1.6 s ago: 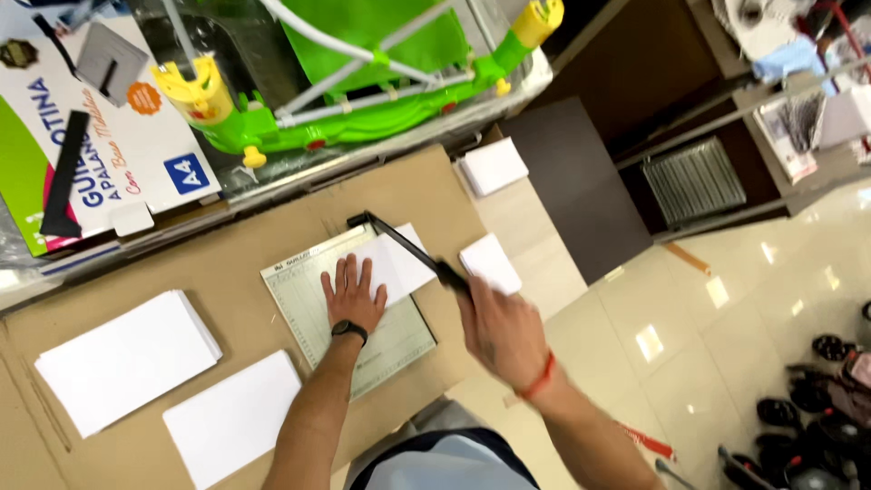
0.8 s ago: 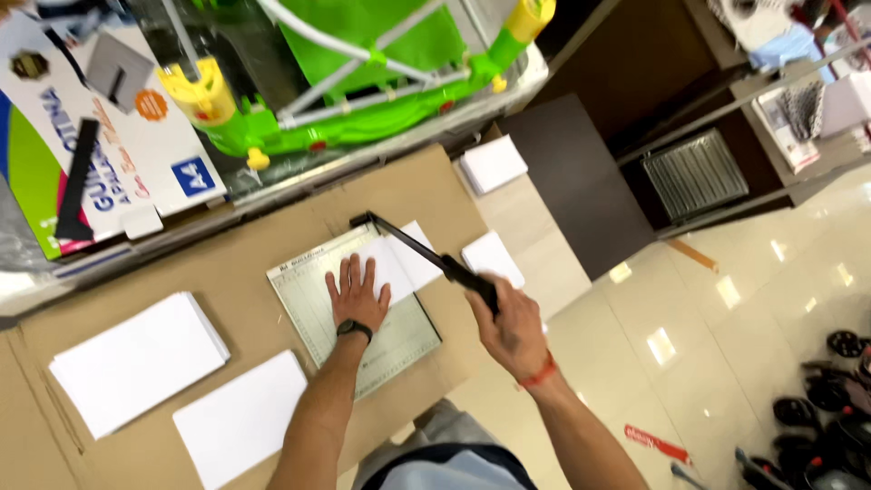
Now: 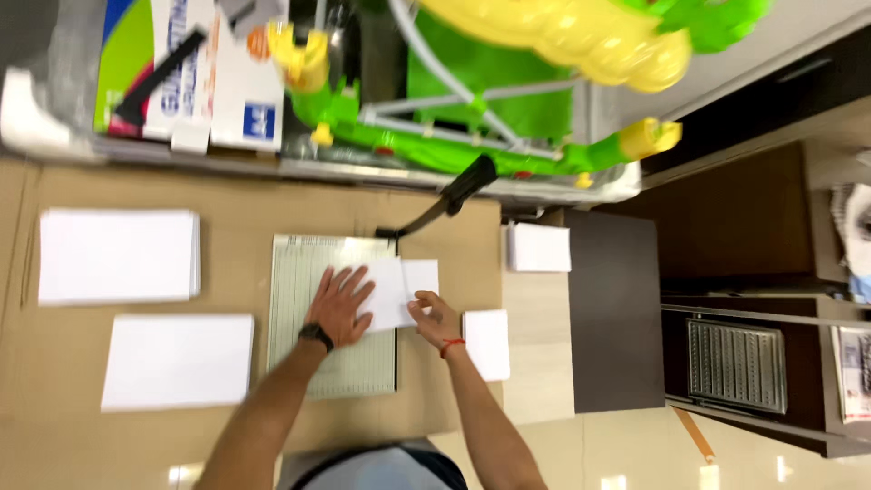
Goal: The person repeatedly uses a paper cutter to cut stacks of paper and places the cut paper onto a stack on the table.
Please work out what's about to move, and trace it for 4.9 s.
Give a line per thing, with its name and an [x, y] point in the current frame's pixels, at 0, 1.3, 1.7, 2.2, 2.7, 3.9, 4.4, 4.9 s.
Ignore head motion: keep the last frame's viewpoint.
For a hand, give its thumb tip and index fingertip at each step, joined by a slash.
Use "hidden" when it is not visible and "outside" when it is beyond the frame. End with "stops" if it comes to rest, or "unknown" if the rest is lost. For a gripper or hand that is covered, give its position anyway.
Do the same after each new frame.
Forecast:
small batch of white paper sheets: [397, 293] [420, 336] [423, 429] [341, 374] [308, 353] [484, 345] [479, 334] [479, 334]
left hand: [373, 316]/[375, 282] [415, 336]/[420, 299] [404, 435]/[417, 401] [324, 371]/[332, 364] [286, 353]/[298, 343] [472, 322]/[487, 304] [389, 393]/[396, 393] [253, 451]/[259, 457]
right hand: [408, 303]/[414, 296] [424, 426]/[418, 440] [419, 437]/[420, 439] [367, 380]/[370, 372] [320, 355]/[319, 345] [491, 368]/[484, 371] [410, 421]/[411, 434] [226, 408]/[241, 395]

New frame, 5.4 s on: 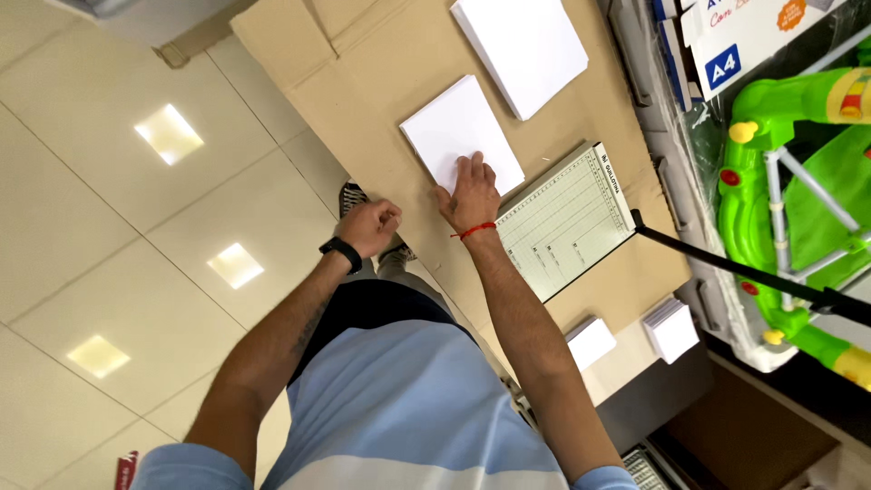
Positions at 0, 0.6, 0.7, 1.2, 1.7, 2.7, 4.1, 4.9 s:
left hand: [395, 215]/[400, 212] [404, 214]/[407, 211] [405, 213]/[408, 211] [405, 204]/[410, 181] [411, 156]/[415, 115] [429, 140]/[427, 146] [420, 142]/[421, 132] [459, 116]/[435, 111]
right hand: [436, 192]/[460, 161] [436, 171]/[468, 136] [430, 171]/[467, 135] [437, 165]/[470, 136] [450, 144]/[476, 134] [431, 161]/[473, 135] [429, 162]/[474, 131] [440, 169]/[462, 136]

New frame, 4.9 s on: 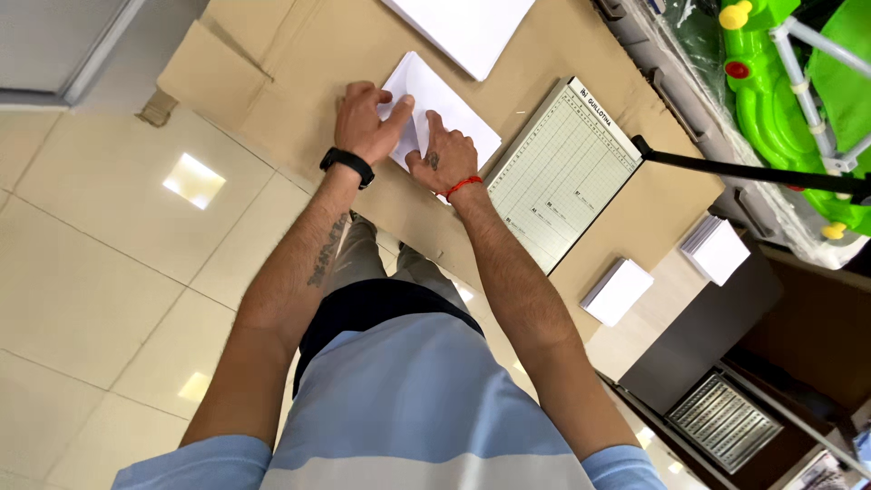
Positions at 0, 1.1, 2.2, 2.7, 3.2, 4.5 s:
small batch of white paper sheets: [435, 120] [489, 167] [523, 209] [530, 203] [553, 199] [560, 194]
left hand: [412, 100]/[390, 101] [482, 141]/[489, 141] [527, 195]/[538, 196] [531, 188]/[536, 186] [558, 190]/[566, 147] [577, 196]/[591, 168]
right hand: [412, 158]/[427, 116] [526, 208]/[550, 189] [566, 243]/[572, 234] [571, 240]/[572, 233] [592, 222]/[587, 224] [603, 215]/[597, 216]

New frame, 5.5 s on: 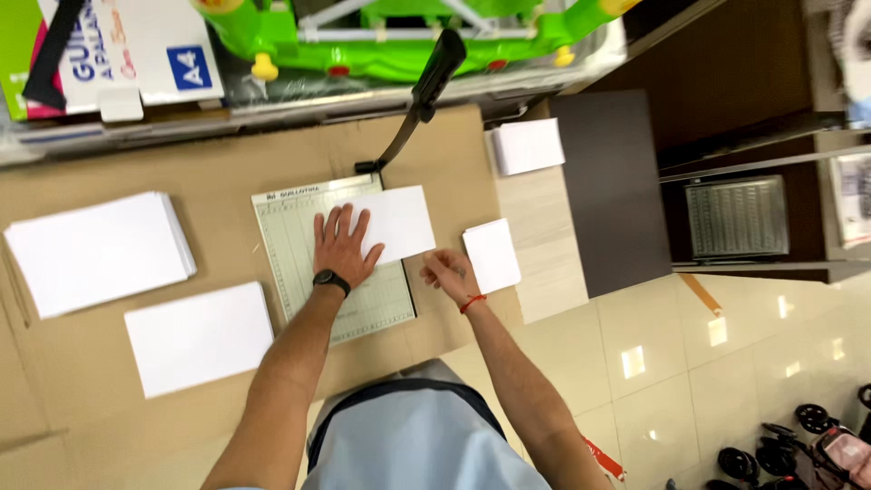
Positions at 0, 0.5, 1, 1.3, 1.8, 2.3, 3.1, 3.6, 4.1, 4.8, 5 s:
black paper cutter lever: [419, 109] [410, 105] [395, 262] [396, 266] [403, 127] [372, 128] stops
small batch of white paper sheets: [385, 226] [384, 218] [386, 223] [386, 223] [386, 223] [383, 231] [386, 230] [401, 230] [407, 242] [456, 361] [417, 349]
left hand: [384, 242]/[368, 209] [384, 235]/[366, 200] [372, 238]/[355, 204] [373, 240]/[355, 208] [379, 243]/[364, 205] [378, 247]/[363, 213] [393, 239]/[387, 199] [424, 282]/[428, 257] [408, 244]/[396, 203] [436, 363]/[434, 324] [392, 347]/[386, 339]
right hand: [424, 255]/[423, 260] [392, 60]/[421, 10] [406, 350]/[420, 352] [408, 361]/[422, 353] [407, 90]/[432, 107] [385, 243]/[393, 251] [411, 308]/[411, 313] [433, 355]/[432, 364] [443, 380]/[441, 384] [462, 368]/[465, 365] [432, 356]/[434, 348]

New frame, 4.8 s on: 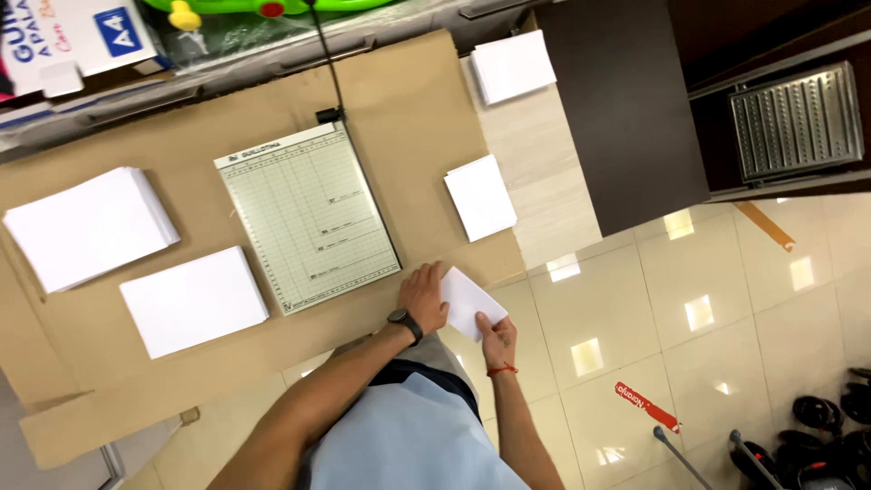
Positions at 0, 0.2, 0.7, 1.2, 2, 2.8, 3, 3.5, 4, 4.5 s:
small batch of white paper sheets: [470, 302] [423, 290] [321, 246] [357, 254] [478, 178] stops
small batch of white paper sheets: [195, 301] [195, 301] [195, 301] [195, 301] [195, 301] [195, 301] [195, 301] [187, 277] stops
left hand: [447, 304]/[441, 264] [396, 289]/[389, 282] [295, 258]/[297, 243] [316, 256]/[313, 233] [397, 250]/[397, 240] [308, 334]/[309, 324] [273, 348]/[274, 335] [240, 343]/[243, 332] stops
right hand: [477, 309]/[481, 307] [439, 296]/[440, 288] [342, 247]/[337, 235] [376, 261]/[379, 262] [456, 283]/[457, 293] [243, 318]/[261, 307] [219, 324]/[208, 301] [225, 313]/[198, 286] [223, 299]/[194, 277] [220, 311]/[189, 275]

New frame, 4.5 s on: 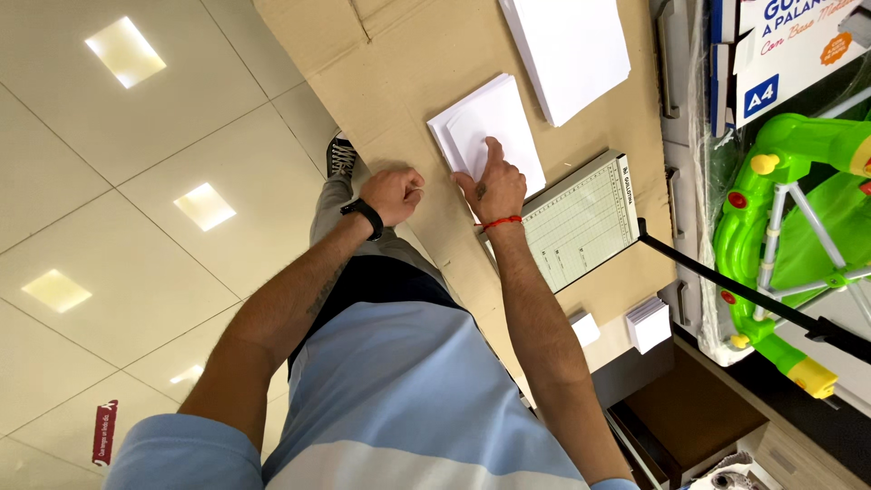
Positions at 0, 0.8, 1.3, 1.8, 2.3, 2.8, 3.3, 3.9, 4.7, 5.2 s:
small batch of white paper sheets: [487, 139] [490, 145] [575, 217] [555, 298] [556, 273] [566, 287] [595, 283] stops
left hand: [418, 192]/[421, 185] [419, 193]/[422, 185] [501, 237]/[496, 206] [539, 254]/[550, 262] [537, 245]/[549, 245] [549, 259]/[556, 249] [576, 258]/[595, 253] [569, 259]/[586, 247] [568, 260]/[587, 248] [575, 266]/[595, 254]
right hand: [453, 176]/[488, 141] [480, 180]/[488, 146] [582, 240]/[589, 230] [549, 317]/[560, 321] [557, 291]/[565, 286] [578, 299]/[573, 301] [600, 288]/[596, 290] [602, 281]/[596, 284] [600, 283]/[595, 287] [561, 303]/[552, 304]

